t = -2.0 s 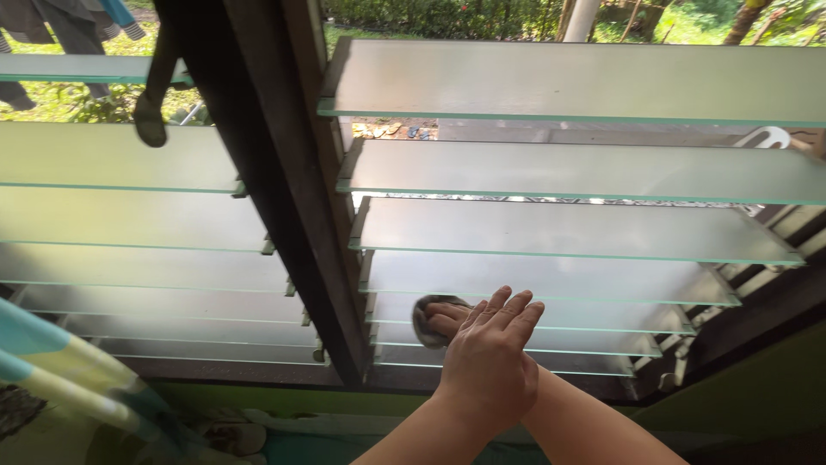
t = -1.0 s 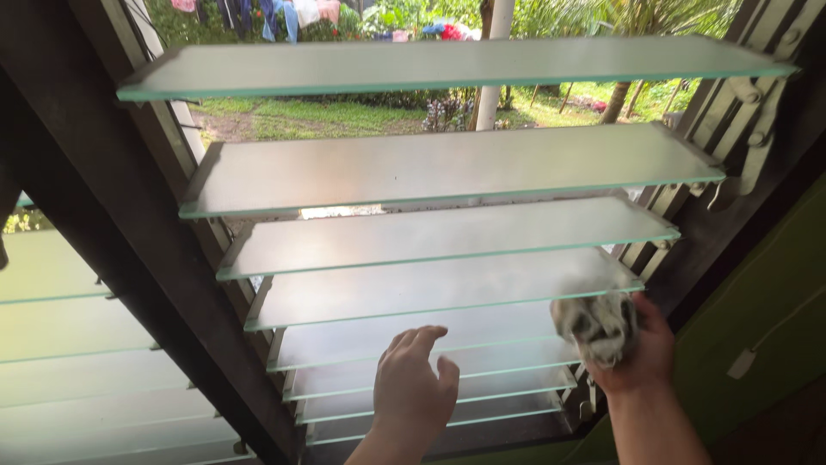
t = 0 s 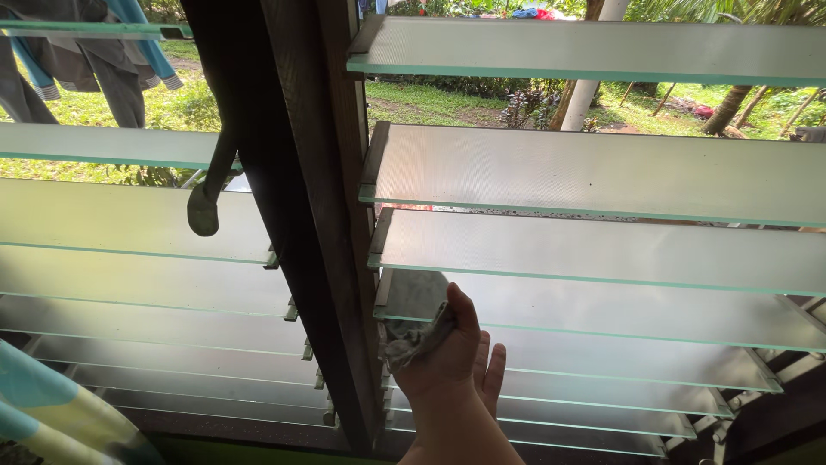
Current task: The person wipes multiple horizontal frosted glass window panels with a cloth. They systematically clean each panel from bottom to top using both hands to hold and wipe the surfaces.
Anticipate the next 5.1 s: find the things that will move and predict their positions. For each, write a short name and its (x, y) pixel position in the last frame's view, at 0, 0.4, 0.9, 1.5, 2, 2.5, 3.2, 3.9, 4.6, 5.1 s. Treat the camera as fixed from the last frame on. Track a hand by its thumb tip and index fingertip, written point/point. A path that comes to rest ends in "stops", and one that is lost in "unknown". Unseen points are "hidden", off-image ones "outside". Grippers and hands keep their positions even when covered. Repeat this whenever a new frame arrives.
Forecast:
grey cleaning cloth: (413, 316) (465, 314) (659, 318) (767, 358) (797, 341) (682, 296) (432, 278) (411, 300) (591, 321) (732, 324)
left hand: (392, 316)/(410, 280) (459, 364)/(465, 325) (521, 389)/(503, 328) (441, 315)/(434, 286) (449, 319)/(434, 290) (448, 316)/(435, 285) (388, 304)/(432, 320) (366, 314)/(395, 296) (458, 319)/(484, 303) (536, 327)/(521, 300)
right hand: (456, 288)/(422, 272) (528, 288)/(479, 272) (726, 298)/(673, 268) outside/(774, 309) (781, 321)/(788, 298) (632, 354)/(659, 278) (422, 358)/(426, 285) (416, 342)/(400, 304) (590, 359)/(578, 322) (703, 314)/(711, 290)

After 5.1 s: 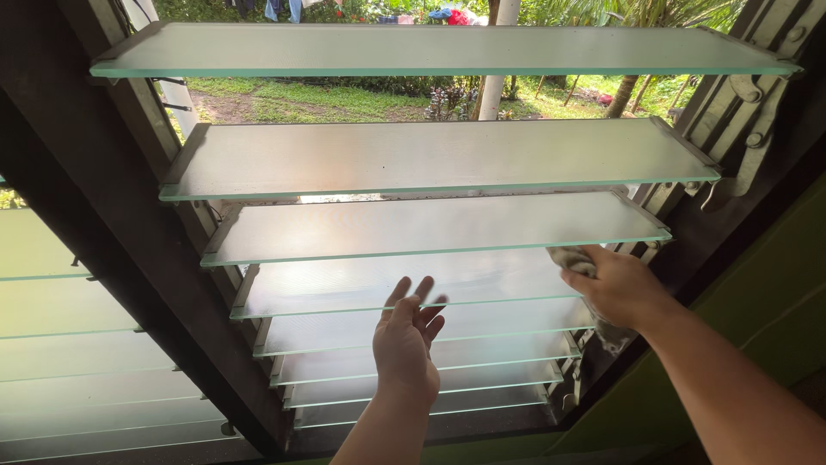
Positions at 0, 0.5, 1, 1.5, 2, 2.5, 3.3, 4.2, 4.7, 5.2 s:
grey cleaning cloth: (587, 278) (461, 258) (310, 255) (273, 274) (403, 278) (539, 273) (611, 287) (403, 251) (277, 273) (393, 244)
left hand: (414, 300)/(408, 279) (341, 294)/(356, 272) (252, 291)/(298, 275) (232, 298)/(279, 279) (315, 294)/(319, 283) (366, 294)/(362, 285) (326, 267)/(340, 265) (276, 261)/(273, 243) (216, 273)/(249, 270) (226, 253)/(241, 243)
right hand: (563, 272)/(573, 251) (423, 263)/(445, 280) (265, 279)/(289, 295) (258, 307)/(246, 273) (411, 305)/(387, 279) (539, 302)/(527, 268) (652, 256)/(617, 243) (456, 222)/(417, 200) (329, 237)/(265, 219) (457, 215)/(403, 191)

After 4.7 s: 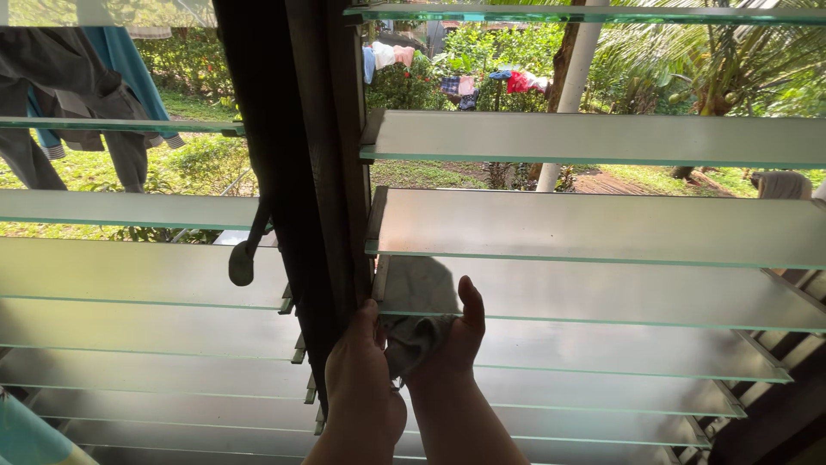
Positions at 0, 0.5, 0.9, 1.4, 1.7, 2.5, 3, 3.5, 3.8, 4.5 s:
grey cleaning cloth: (417, 314) (522, 296) (652, 295) (748, 297) (777, 317) (818, 337) (743, 310) (553, 277) (465, 276) (448, 283)
left hand: (365, 309)/(385, 308) (382, 291)/(382, 283) (405, 290)/(396, 283) (423, 293)/(434, 288) (448, 296)/(423, 278) (521, 306)/(493, 271) (511, 315)/(492, 274) (442, 289)/(489, 275) (376, 298)/(441, 280) (390, 298)/(427, 282)
right hand: (467, 284)/(409, 263) (596, 273)/(530, 245) (757, 282)/(669, 248) outside/(783, 267) outside/(796, 268) (805, 327)/(811, 308) (666, 268)/(686, 263) (491, 337)/(520, 285) (406, 339)/(425, 268) (438, 316)/(427, 289)

